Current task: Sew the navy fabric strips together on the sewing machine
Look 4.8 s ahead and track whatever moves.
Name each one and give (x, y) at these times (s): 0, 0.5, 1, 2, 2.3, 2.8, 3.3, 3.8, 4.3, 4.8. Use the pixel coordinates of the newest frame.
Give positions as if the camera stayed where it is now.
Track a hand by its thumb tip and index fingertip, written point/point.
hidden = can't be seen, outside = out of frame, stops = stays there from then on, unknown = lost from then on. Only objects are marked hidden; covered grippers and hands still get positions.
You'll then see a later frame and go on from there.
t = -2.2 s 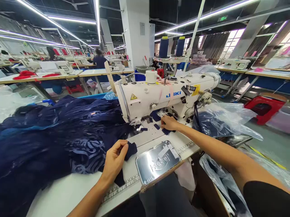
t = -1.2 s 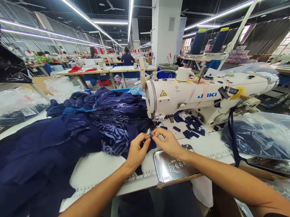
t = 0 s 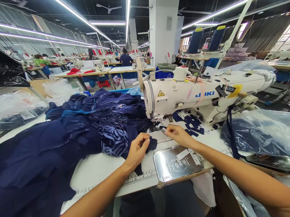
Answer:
navy garment panel: (150, 144) (153, 146) (153, 144) (160, 134) (154, 125) (156, 135) stops
small navy fabric tab: (163, 129) (163, 127) (163, 127) (163, 127) (161, 124) (159, 130) (157, 131) (157, 132) (157, 133) (156, 130)
left hand: (150, 139)/(151, 142) (154, 140)/(153, 145) (153, 140)/(152, 144) (163, 136)/(159, 142) (154, 134)/(158, 137) (152, 146)/(159, 139) (155, 144)/(158, 141) (155, 145)/(159, 140) (154, 145)/(159, 141) (153, 141)/(156, 141)
right hand: (164, 133)/(169, 135) (154, 140)/(157, 143) (155, 138)/(156, 142) (178, 123)/(178, 124) (163, 128)/(163, 127) (161, 130)/(162, 132) (160, 131)/(160, 133) (163, 134)/(157, 135) (162, 134)/(157, 136) (160, 134)/(157, 134)

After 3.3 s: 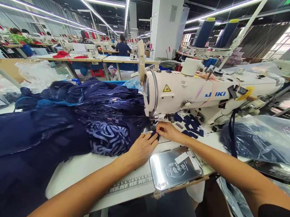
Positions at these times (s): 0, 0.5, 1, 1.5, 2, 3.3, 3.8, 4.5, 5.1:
navy garment panel: (153, 135) (154, 136) (154, 136) (152, 135) (152, 131) (151, 126) (148, 125) stops
small navy fabric tab: (155, 131) (155, 133) (155, 133) (154, 130) (153, 126) stops
left hand: (152, 146)/(156, 142) (152, 146)/(156, 141) (151, 146)/(157, 142) (150, 142)/(154, 142) (151, 137)/(154, 136) (150, 135)/(154, 132) (151, 133)/(153, 132) (143, 135)/(154, 133) (140, 135)/(152, 132)
right hand: (158, 131)/(158, 133) (161, 135)/(155, 136) (161, 135)/(155, 136) (158, 135)/(154, 134) (160, 129)/(153, 128) (160, 127)/(154, 126) (155, 131)/(153, 131) (158, 132)/(154, 133) (157, 132)/(155, 134)

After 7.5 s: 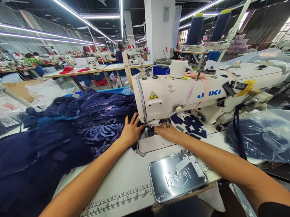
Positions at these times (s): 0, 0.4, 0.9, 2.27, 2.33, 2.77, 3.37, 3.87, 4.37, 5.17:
navy garment panel: (143, 130) (142, 130) (143, 130) (147, 131) (148, 131) (149, 130) (147, 130) (141, 131) (129, 142) hidden
left hand: (139, 129)/(145, 125) (140, 128)/(145, 125) (141, 126)/(145, 124) (141, 130)/(147, 128) (141, 130)/(147, 128) (141, 129)/(145, 129) (141, 130)/(147, 127) (139, 129)/(144, 127) (132, 209)/(147, 180) (157, 142)/(153, 150)
right hand: (156, 130)/(156, 132) (158, 128)/(155, 131) (157, 128)/(154, 130) (156, 125)/(156, 128) (156, 124)/(156, 127) unknown

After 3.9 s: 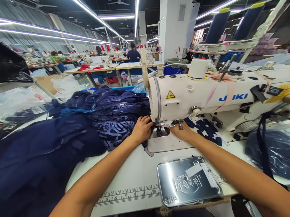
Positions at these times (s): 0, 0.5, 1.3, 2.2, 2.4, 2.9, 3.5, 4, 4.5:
navy garment panel: (151, 130) (140, 139) hidden hidden hidden hidden hidden hidden hidden
navy garment panel: hidden hidden (170, 150) (155, 134) (158, 139) (159, 139) (159, 142) (157, 133) (158, 132)
small navy fabric tab: hidden hidden hidden (171, 137) (167, 136) (163, 135) (161, 137) (161, 132) (161, 131)
left hand: (149, 127)/(154, 126) (141, 205)/(157, 180) (167, 143)/(163, 150) (155, 145)/(162, 145) (157, 151)/(163, 147) (156, 150)/(162, 149) (155, 151)/(160, 150) (158, 145)/(163, 145) (158, 143)/(163, 143)
right hand: (170, 126)/(169, 130) (171, 126)/(168, 129) (189, 126)/(189, 127) (175, 138)/(174, 140) (170, 136)/(171, 140) (165, 137)/(165, 139) (166, 143)/(162, 142) (169, 136)/(161, 134) (171, 134)/(161, 131)

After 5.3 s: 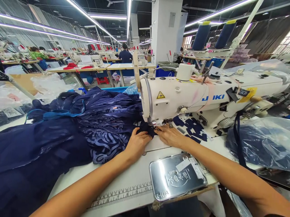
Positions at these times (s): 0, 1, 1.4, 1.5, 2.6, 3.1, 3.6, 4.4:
left hand: (144, 139)/(153, 139) (144, 140)/(153, 138) (143, 140)/(152, 138) (143, 139)/(152, 137) (145, 132)/(146, 133) (143, 130)/(147, 127) (143, 130)/(149, 126) (132, 167)/(139, 155)
right hand: (159, 134)/(154, 131) (158, 138)/(154, 138) stops

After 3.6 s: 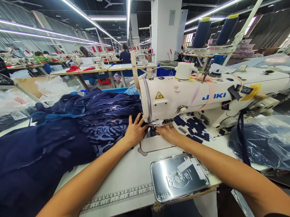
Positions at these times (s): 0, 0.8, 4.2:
tied bundle of navy fabric: (69, 131) (69, 131) (73, 144)
left hand: (144, 130)/(150, 126) (133, 168)/(139, 156) (49, 117)/(44, 124)
right hand: (157, 130)/(157, 131) (159, 135)/(157, 134) (100, 149)/(101, 146)

